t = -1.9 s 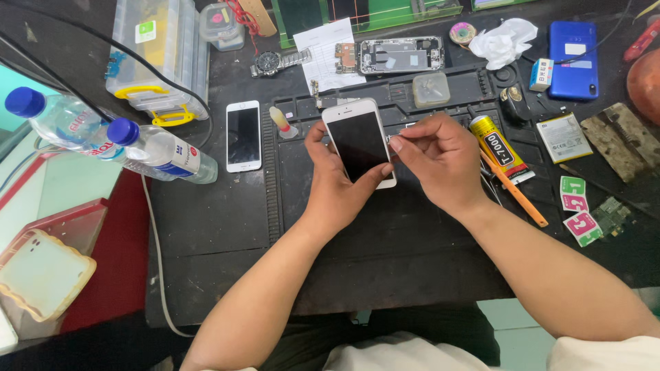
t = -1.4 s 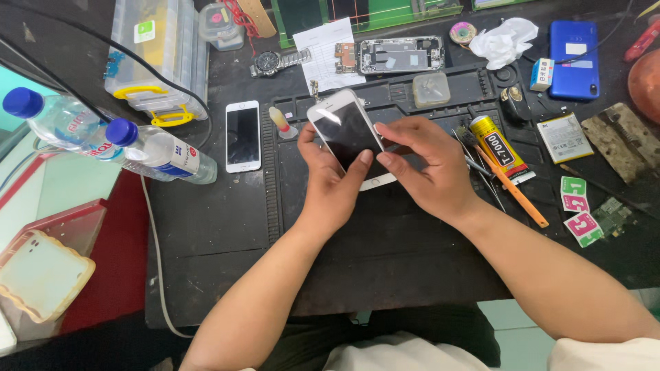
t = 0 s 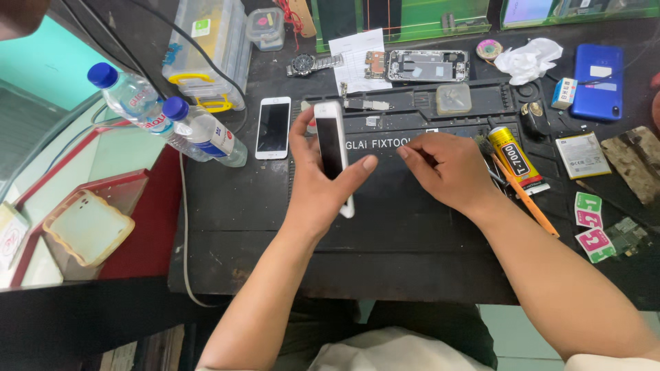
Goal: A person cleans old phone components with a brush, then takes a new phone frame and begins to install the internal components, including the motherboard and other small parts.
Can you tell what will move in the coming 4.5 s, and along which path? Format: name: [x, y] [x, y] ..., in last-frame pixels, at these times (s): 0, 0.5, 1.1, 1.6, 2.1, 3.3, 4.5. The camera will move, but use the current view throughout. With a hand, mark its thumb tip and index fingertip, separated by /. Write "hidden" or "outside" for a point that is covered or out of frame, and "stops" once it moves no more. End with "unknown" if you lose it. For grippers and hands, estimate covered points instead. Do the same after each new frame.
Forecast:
white smartphone: [332, 153] [276, 191] [276, 100] [309, 49] [320, 69] [320, 170] [320, 170]
silver phone frame: [428, 66] [428, 66] [428, 66] [428, 66] [428, 66] [428, 66] [399, 160]
left hand: [379, 169]/[315, 119] [292, 207]/[261, 181] [295, 119]/[258, 90] [294, 50]/[301, 40] [319, 106]/[301, 53] [337, 246]/[306, 220] [316, 280]/[302, 257]
right hand: [407, 152]/[404, 156] [401, 163]/[400, 167] [403, 166]/[403, 165] [407, 166]/[408, 164] [411, 157]/[413, 156] [442, 117]/[444, 116] [409, 191]/[403, 190]

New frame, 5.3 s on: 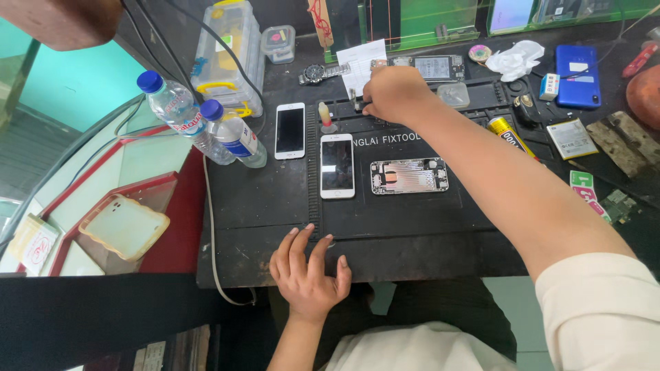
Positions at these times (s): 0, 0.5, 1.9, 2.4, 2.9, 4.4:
silver phone frame: [409, 176] [409, 176] [385, 98] [369, 130] [372, 143] [396, 157]
phone motherboard: [358, 104] [397, 90] [429, 181] stops
orange toothbrush: hidden hidden hidden [520, 167] [455, 95] [433, 127]
left hand: [341, 262]/[330, 245] [362, 240]/[347, 221] [365, 120]/[353, 109] [359, 119]/[359, 117] [345, 121]/[391, 117] [390, 138]/[404, 138]
right hand: [366, 115]/[369, 107] [402, 104]/[402, 107] [460, 145]/[450, 139] [495, 148]/[501, 157] [475, 114]/[451, 101] [433, 139]/[426, 138]

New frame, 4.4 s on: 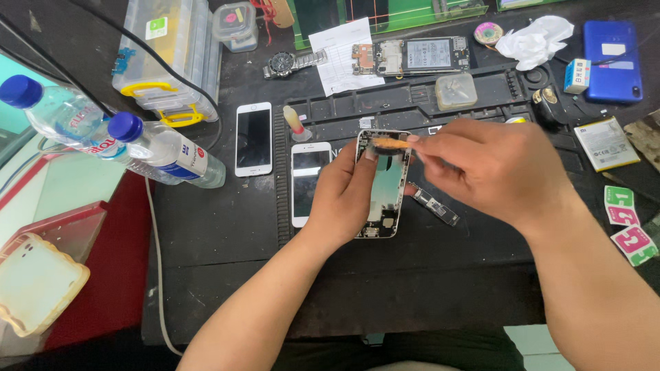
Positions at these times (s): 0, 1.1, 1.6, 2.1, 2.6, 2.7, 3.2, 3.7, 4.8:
silver phone frame: [382, 183] [332, 138] [357, 136] [363, 136] [359, 135] [360, 135] [360, 138] [362, 144] [373, 157]
orange toothbrush: [433, 147] [398, 138] [413, 156] [439, 154] [428, 156] [436, 149] [453, 128] [422, 152] [459, 128]
left hand: [374, 156]/[392, 153] [337, 147]/[331, 111] [384, 192]/[367, 126] [385, 188]/[359, 119] [381, 189]/[363, 121] [382, 188]/[357, 117] [381, 188]/[360, 118] [389, 190]/[371, 137] [315, 140]/[387, 131]
right hand: [433, 158]/[422, 155] [435, 142]/[407, 135] [416, 162]/[413, 162] [434, 155]/[436, 161] [424, 160]/[409, 166] [430, 149]/[423, 157] [439, 129]/[429, 138] [407, 162]/[390, 164] [439, 130]/[423, 122]

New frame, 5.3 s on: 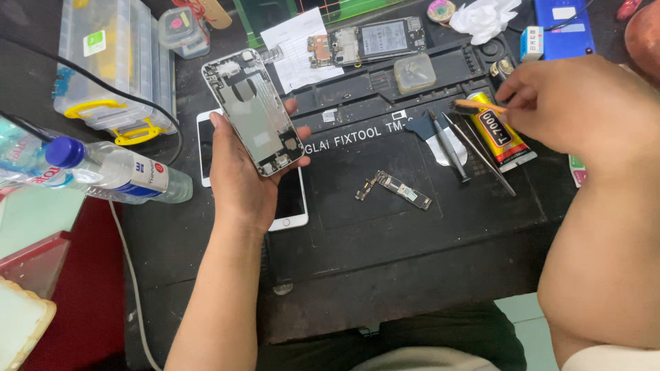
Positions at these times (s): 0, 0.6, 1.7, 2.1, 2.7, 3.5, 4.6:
silver phone frame: [253, 113] [274, 119] [351, 194] [351, 202] stops
phone motherboard: [397, 189] [371, 176] [415, 159] [331, 161] [309, 156] [341, 178] [333, 189]
orange toothbrush: [510, 110] [534, 148] [534, 148] [534, 148] [476, 148] [356, 126] [381, 102]
left hand: [216, 120]/[266, 97] [258, 115]/[278, 106] [347, 183]/[340, 153] [250, 145]/[332, 110] [242, 133]/[309, 99] [305, 139]/[354, 118] [263, 135]/[368, 129]
right hand: [517, 116]/[510, 110] [387, 200]/[406, 201] [424, 170]/[392, 160] [390, 133]/[392, 117] [481, 162]/[484, 159] [377, 135]/[361, 133] [376, 122]/[378, 117]

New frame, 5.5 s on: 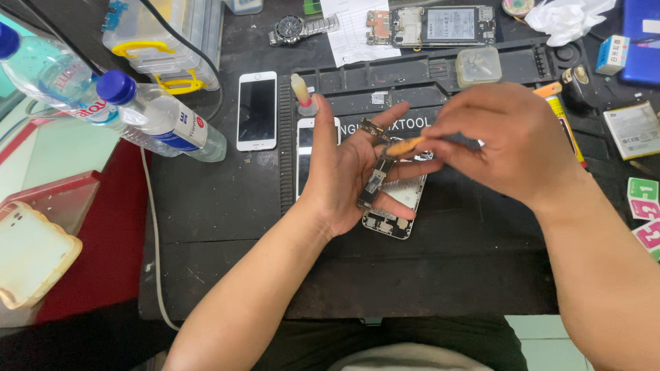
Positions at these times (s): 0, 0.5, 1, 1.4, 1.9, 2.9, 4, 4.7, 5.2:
phone motherboard: [378, 170] [337, 134] [321, 132] [338, 160] [371, 131] [380, 125] [371, 120] [408, 143] [457, 89]
orange toothbrush: [469, 121] [420, 149] [432, 132] [387, 173] [418, 134] [461, 136] [558, 93] [583, 141] [583, 141]
left hand: [318, 106]/[411, 111] [252, 113]/[329, 78] [235, 107]/[315, 75] [255, 116]/[332, 90] [283, 106]/[349, 83] [365, 129]/[400, 111] [366, 124]/[388, 110] [405, 149]/[412, 141] [396, 147]/[395, 147]
right hand: [425, 148]/[433, 141] [401, 169]/[383, 166] [413, 149]/[405, 144] [366, 204]/[362, 168] [389, 159]/[386, 154] [445, 150]/[428, 147] [576, 98]/[558, 98] [480, 113]/[487, 113] [456, 109]/[466, 108]

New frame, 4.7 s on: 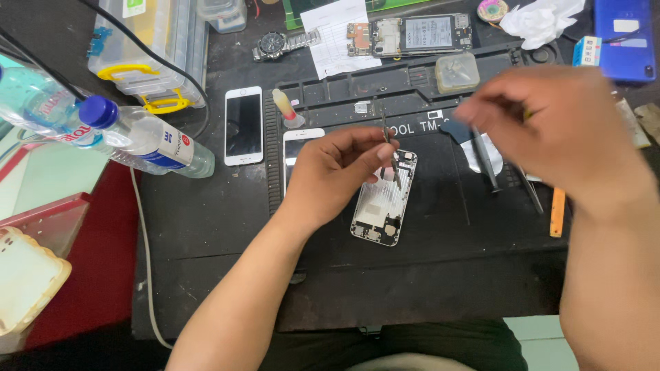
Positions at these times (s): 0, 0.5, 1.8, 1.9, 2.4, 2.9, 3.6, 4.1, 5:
silver phone frame: [385, 198] [382, 195] [372, 151] [385, 155] [382, 144] [388, 139] [390, 138] stops
phone motherboard: [390, 149] [435, 94] [429, 88] [430, 93] [409, 116] [408, 116] [408, 117] [410, 118] [412, 122]
left hand: [387, 155]/[394, 147] [378, 153]/[379, 153] [351, 133]/[358, 133] [361, 134]/[369, 138] [375, 157]/[370, 129] [380, 181]/[374, 125] [377, 178]/[375, 120] [381, 176]/[376, 119] [397, 176]/[376, 115]
right hand: [458, 116]/[466, 115] [435, 113]/[445, 111] [443, 100]/[453, 70] [444, 102]/[457, 71] [427, 118]/[431, 90] [427, 119]/[433, 90] [424, 121]/[428, 92] [427, 120]/[433, 90] [427, 120]/[434, 90]

